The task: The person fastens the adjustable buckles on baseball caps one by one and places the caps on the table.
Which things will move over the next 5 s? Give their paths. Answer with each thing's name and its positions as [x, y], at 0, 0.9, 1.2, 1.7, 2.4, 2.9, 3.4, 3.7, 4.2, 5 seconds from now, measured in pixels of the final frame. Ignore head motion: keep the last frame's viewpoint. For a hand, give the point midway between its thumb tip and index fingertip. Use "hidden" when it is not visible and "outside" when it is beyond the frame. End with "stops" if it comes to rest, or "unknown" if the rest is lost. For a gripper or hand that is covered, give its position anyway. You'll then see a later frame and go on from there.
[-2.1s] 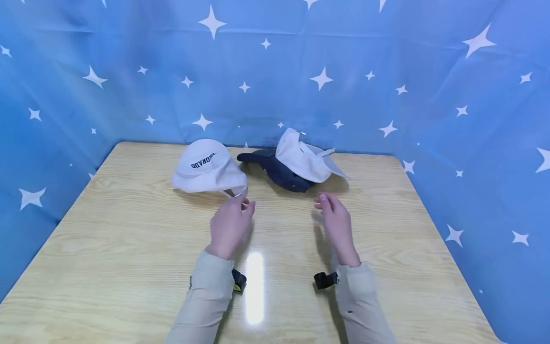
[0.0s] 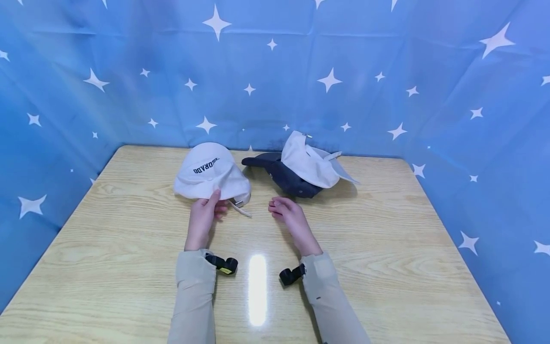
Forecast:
white baseball cap with black lettering: [211, 174] [219, 184] [221, 184] [219, 185] [220, 185] [227, 182] [230, 173] stops
left hand: [228, 193] [230, 193] [229, 194] [225, 191] [238, 218] [259, 225] [252, 207] [248, 208] [256, 217] [236, 203]
right hand: [281, 201] [265, 204] [264, 202] [257, 211] [258, 205] [269, 195] stops

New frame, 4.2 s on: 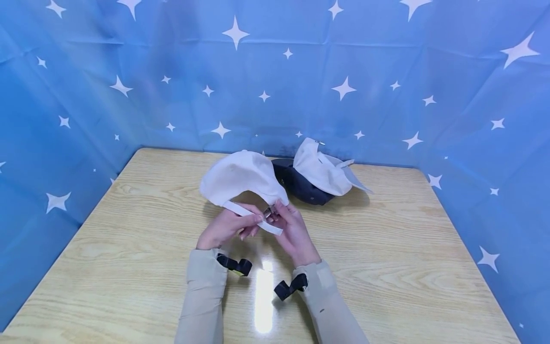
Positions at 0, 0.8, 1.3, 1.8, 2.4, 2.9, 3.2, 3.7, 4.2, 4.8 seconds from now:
left hand: [268, 222] [249, 206] [251, 199] [252, 198] [250, 195] [257, 195] [260, 196] [262, 198] stops

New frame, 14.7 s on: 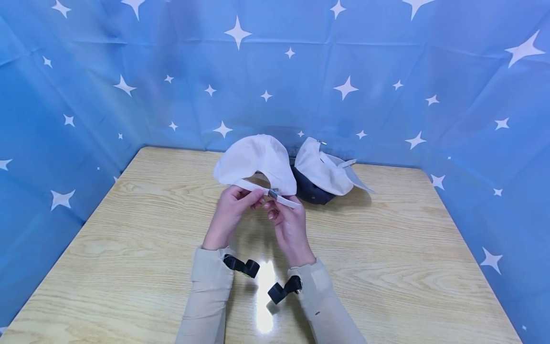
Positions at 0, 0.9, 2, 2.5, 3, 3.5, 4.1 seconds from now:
left hand: [268, 193] [257, 181] [263, 188] [263, 189] [263, 189] [266, 190] [260, 186]

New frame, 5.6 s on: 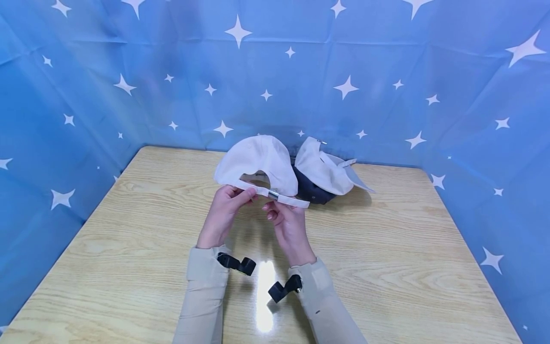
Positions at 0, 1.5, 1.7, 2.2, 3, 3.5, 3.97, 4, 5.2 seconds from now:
left hand: [261, 189] [254, 186] [256, 187] [257, 188] [263, 192] [265, 193] [271, 195] [271, 195] [262, 194]

